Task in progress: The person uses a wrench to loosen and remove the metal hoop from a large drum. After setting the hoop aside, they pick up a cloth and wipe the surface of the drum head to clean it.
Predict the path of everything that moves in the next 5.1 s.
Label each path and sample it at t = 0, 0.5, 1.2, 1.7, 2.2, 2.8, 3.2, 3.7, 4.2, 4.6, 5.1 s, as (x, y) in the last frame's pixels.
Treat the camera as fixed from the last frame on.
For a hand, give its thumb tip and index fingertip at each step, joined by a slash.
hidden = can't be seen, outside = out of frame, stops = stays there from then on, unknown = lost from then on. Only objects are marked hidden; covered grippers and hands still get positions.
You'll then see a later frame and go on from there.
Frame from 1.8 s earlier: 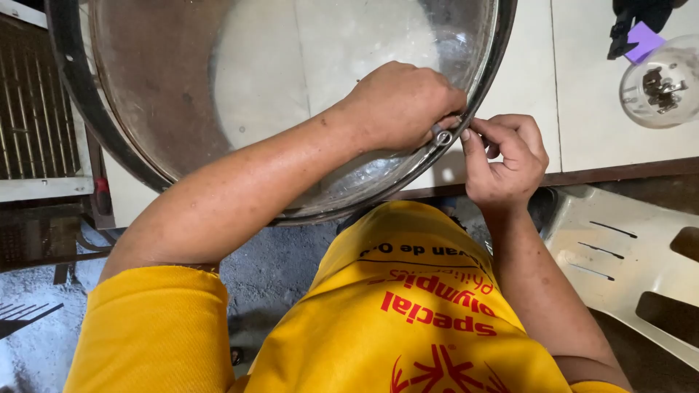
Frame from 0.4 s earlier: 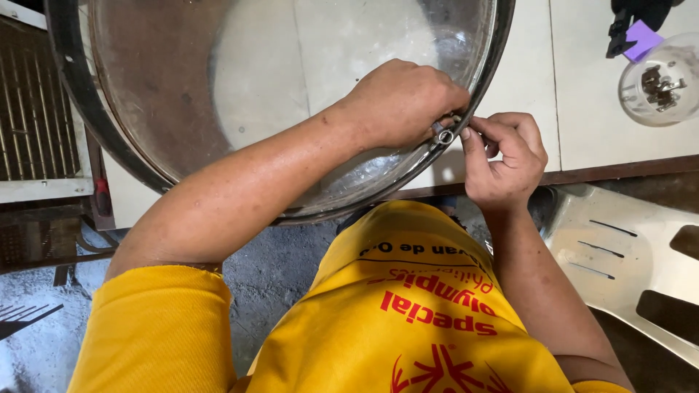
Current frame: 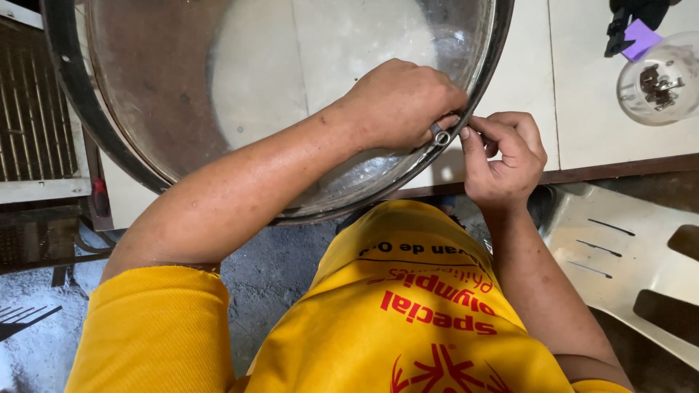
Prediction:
small silver combination wrench: (437, 132) (436, 137) (444, 125) (451, 125) (434, 129) (438, 157) (411, 148) (379, 98) (411, 118) (418, 114) (422, 125)
left hand: (432, 117)/(434, 124) (435, 128)/(445, 110) (428, 114)/(440, 119) (437, 116)/(447, 118) (419, 107)/(440, 111) (460, 173)/(505, 168) (398, 184)/(432, 162) (412, 160)/(433, 153) (452, 150)/(453, 139) (446, 147)/(454, 137) (477, 162)/(494, 139)
right hand: (466, 127)/(472, 118) (466, 127)/(471, 120) (466, 127)/(472, 118) (467, 126)/(471, 120) (492, 132)/(499, 117) (543, 166)/(521, 160) (678, 83)/(672, 93) (502, 133)/(506, 111) (467, 126)/(480, 110) (466, 122)/(474, 112) (492, 183)/(474, 206)

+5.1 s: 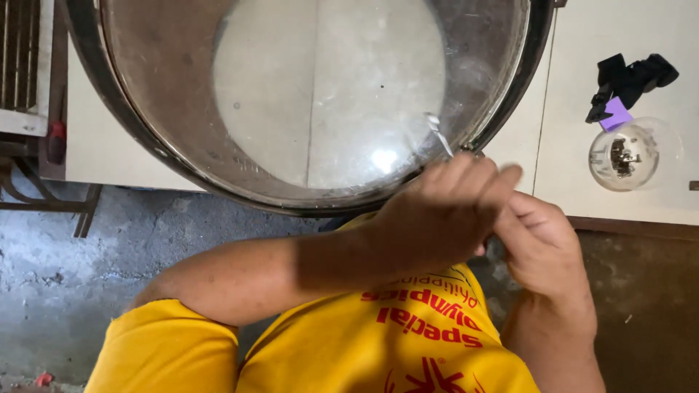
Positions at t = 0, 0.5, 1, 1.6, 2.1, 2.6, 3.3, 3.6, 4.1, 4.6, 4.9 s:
small silver combination wrench: (446, 145) (484, 175) (490, 199) (464, 192) (464, 194) (491, 185) (481, 192) (466, 185) (466, 179) (465, 175) (460, 185)
left hand: (489, 191)/(512, 173) (515, 241)/(549, 211) (470, 179)/(493, 155) (454, 189)/(473, 147) (450, 190)/(470, 147) (445, 192)/(474, 142) (444, 189)/(472, 142) (445, 188)/(472, 143) (445, 190)/(471, 143) (453, 189)/(472, 142) (427, 199)/(473, 142)
right hand: (497, 213)/(474, 230) (528, 244)/(509, 240) (469, 219)/(461, 234) (448, 210)/(436, 195) (454, 214)/(469, 183) (491, 209)/(480, 184) (485, 219)/(478, 185) (446, 228)/(470, 193) (437, 219)/(465, 187) (429, 214)/(457, 184) (427, 219)/(466, 191)

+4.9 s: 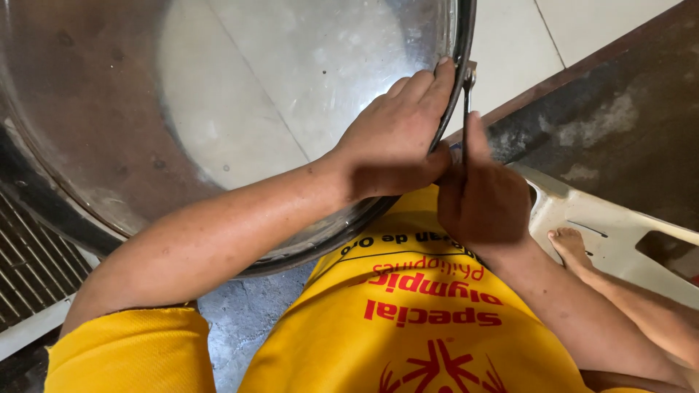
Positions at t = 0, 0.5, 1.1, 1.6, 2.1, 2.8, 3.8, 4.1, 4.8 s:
small silver combination wrench: (466, 111) (481, 126) (469, 114) (477, 111) (499, 84) hidden (538, 45) (538, 54) outside
small rusty metal hoop bracket: (471, 70) (471, 70) (471, 70) (471, 70) (471, 70) (471, 70) (475, 63) (489, 67) hidden
left hand: (441, 153)/(451, 61) (452, 145)/(455, 61) (460, 139)/(452, 61) (460, 160)/(453, 58) (440, 165)/(452, 58) (436, 152)/(451, 57) (435, 159)/(463, 62) (439, 159)/(459, 76) (370, 241)/(351, 191)
right hand: (455, 167)/(477, 113) (485, 157)/(479, 173) (466, 143)/(457, 152) (468, 141)/(445, 132) (503, 148)/(485, 58) outside (482, 60)/(484, 64) (493, 69)/(491, 73) outside

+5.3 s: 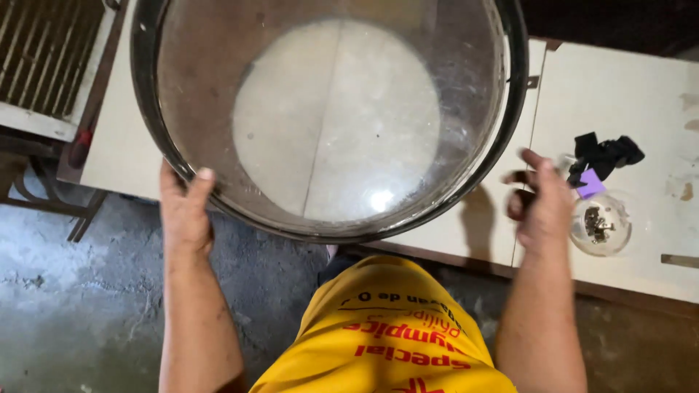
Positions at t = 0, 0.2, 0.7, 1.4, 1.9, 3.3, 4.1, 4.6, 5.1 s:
small silver combination wrench: (550, 179) (512, 148) (521, 156) (521, 160) (544, 171) (566, 198) (570, 202) (557, 192) (582, 205)
black metal drum hoop: (330, 71) (330, 68) (333, 71) (336, 67) (332, 35) (339, 24) (350, 17) (315, 37) (295, 39)
left hand: (212, 171)/(173, 147) (222, 180)/(167, 143) (220, 182)/(165, 144) (221, 192)/(151, 138) (195, 199)/(118, 138) (217, 250)/(116, 202) (218, 230)/(121, 172) (185, 233)/(91, 185) (128, 277)/(145, 307)
right hand: (546, 159)/(520, 153) (494, 145)/(503, 139) (496, 146)/(502, 140) (495, 150)/(494, 147) (518, 154)/(520, 140) (546, 178)/(550, 149) (552, 180)/(551, 156) (536, 175)/(536, 156) (576, 211)/(564, 204)

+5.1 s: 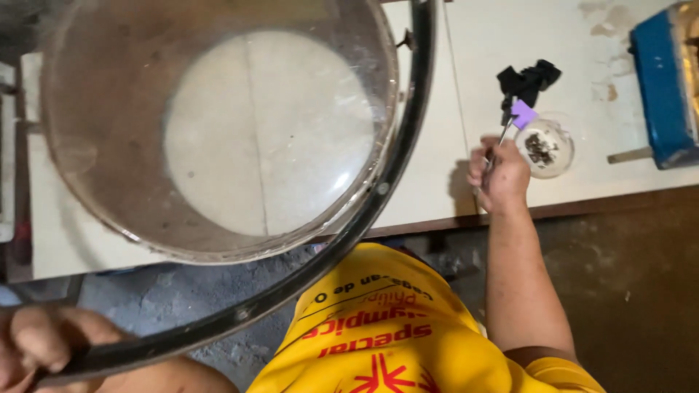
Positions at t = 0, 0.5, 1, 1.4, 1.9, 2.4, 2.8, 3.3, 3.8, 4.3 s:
small silver combination wrench: (502, 138) (549, 147) (504, 150) (486, 149) (478, 159) stops
black metal drum hoop: (120, 76) (151, 96) (145, 122) (128, 140) (31, 100) (49, 81) (114, 88) (122, 85) stops
left hand: (48, 361)/(82, 382) (66, 373)/(102, 370) outside outside outside outside (26, 277)/outside (33, 274)/outside stops
right hand: (498, 145)/(486, 142) (547, 159)/(551, 152) (514, 158)/(513, 146) (488, 169)/(492, 154) (396, 160)/(381, 156) (342, 181)/(349, 164) (340, 183)/(346, 167) (344, 180)/(348, 162) stops

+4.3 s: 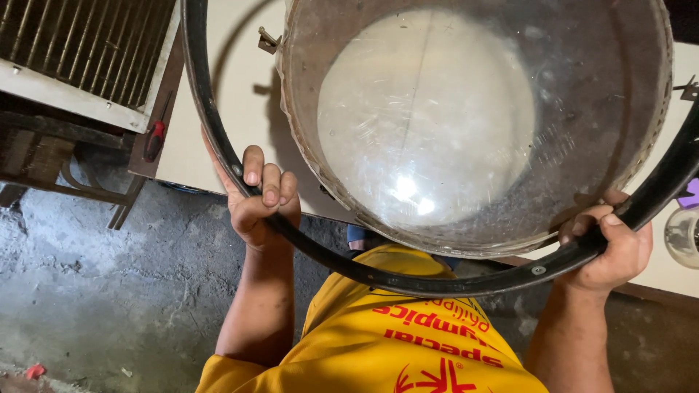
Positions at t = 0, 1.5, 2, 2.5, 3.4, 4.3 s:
black metal drum hoop: (451, 49) (455, 47) (458, 45) (462, 41) (471, 41) (486, 72)
left hand: (278, 199)/(207, 130) (280, 198)/(212, 131) (281, 197)/(212, 127) (280, 197)/(212, 128) (278, 188)/(216, 112) (313, 163)/(275, 77)
right hand: (607, 220)/(604, 199) (608, 222)/(604, 201) (608, 222)/(606, 199) (607, 222)/(604, 197) (600, 219)/(606, 200) (601, 243)/(597, 230)

